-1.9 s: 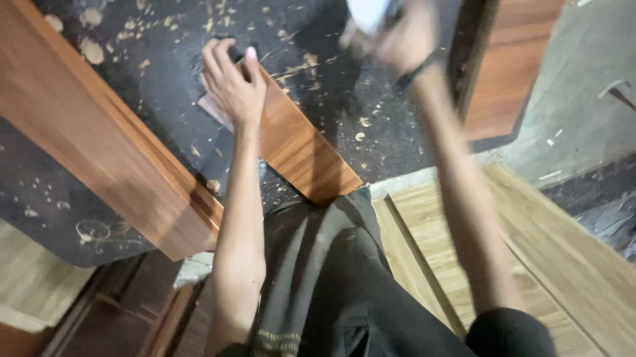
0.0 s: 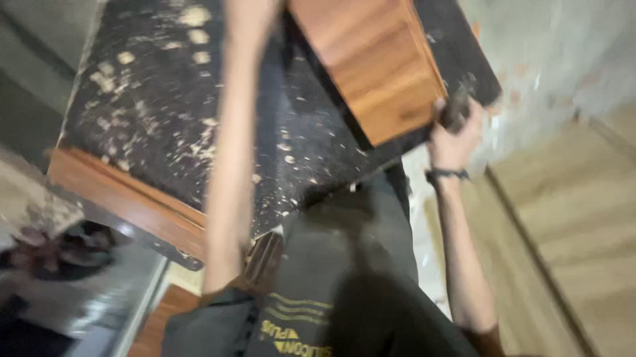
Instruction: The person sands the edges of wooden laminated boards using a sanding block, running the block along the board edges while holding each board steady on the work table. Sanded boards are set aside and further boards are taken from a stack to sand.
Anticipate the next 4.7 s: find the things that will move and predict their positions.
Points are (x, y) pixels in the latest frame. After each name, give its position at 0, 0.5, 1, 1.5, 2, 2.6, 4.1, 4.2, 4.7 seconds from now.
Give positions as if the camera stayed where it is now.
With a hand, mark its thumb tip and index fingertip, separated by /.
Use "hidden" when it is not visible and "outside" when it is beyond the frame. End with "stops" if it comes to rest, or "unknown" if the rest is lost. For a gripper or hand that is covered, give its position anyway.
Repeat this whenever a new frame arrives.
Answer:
metal scraper with black handle: (455, 109) (521, 164) (366, 169) (378, 185) (393, 196) (377, 197) (323, 234) (321, 253) (325, 232)
reddish-brown laminated board: (134, 206) (137, 206) (144, 192) (171, 169) (181, 155) (218, 119) (235, 192) stops
right hand: (442, 108)/(463, 102) (491, 149)/(525, 152) (363, 172)/(369, 153) (360, 182)/(385, 169) (382, 196)/(406, 185) (368, 204)/(388, 195) (318, 246)/(320, 224) (318, 247)/(319, 223) (322, 241)/(316, 226)

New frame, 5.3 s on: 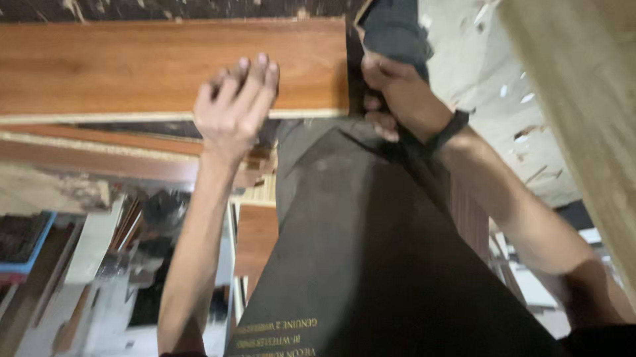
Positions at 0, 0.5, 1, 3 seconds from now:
metal scraper with black handle: (362, 55) (361, 51) (361, 47) (417, 22)
reddish-brown laminated board: (159, 69) (174, 63) (187, 66) (255, 47)
left hand: (264, 78)/(268, 61) (301, 75)/(289, 35) (325, 19)/(321, 5) (367, 10)/(358, 3)
right hand: (366, 64)/(359, 82) (379, 46)/(374, 81) (373, 43)/(378, 92) (408, 53)/outside

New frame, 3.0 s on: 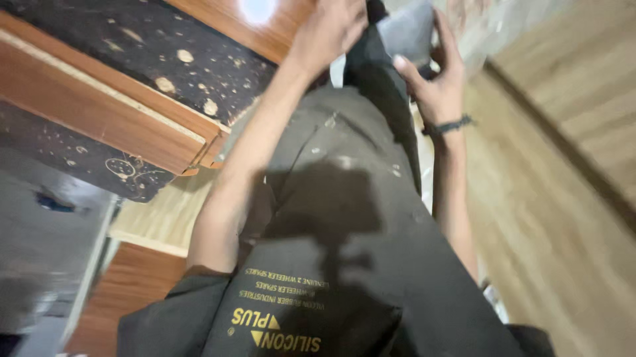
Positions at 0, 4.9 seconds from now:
metal scraper with black handle: (409, 40) (389, 66)
right hand: (397, 64)/(439, 15) (402, 60)/(402, 41)

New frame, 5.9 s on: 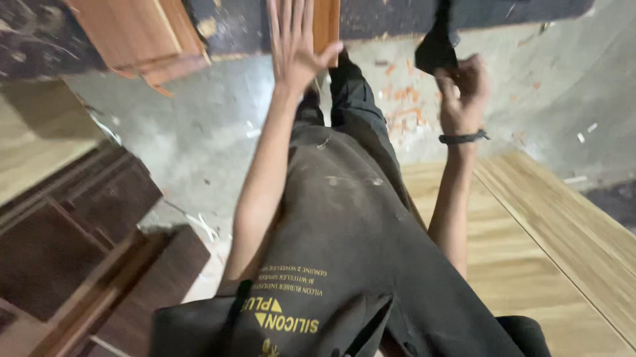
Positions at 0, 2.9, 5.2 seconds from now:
metal scraper with black handle: (438, 57) (358, 182) (336, 132)
right hand: (439, 74)/(458, 64) (376, 177)/(347, 179) (348, 130)/(334, 128)

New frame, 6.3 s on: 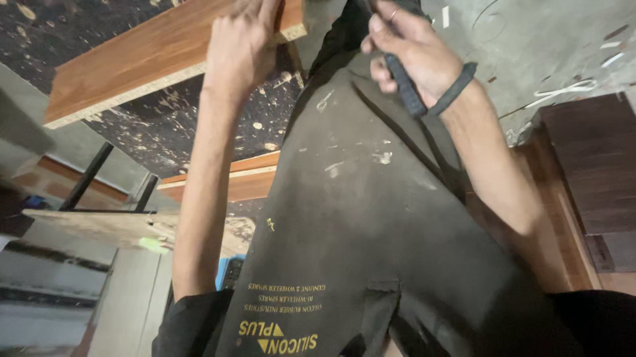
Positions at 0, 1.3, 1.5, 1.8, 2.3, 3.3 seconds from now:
metal scraper with black handle: (386, 45) outside outside outside outside outside
reddish-brown laminated board: (169, 55) (187, 88) (196, 82) (208, 75) (198, 43) outside
left hand: (259, 35)/outside (278, 46)/outside (283, 49)/(287, 1) (310, 48)/outside outside outside
right hand: (379, 30)/(369, 23) outside/(308, 0) outside outside outside outside

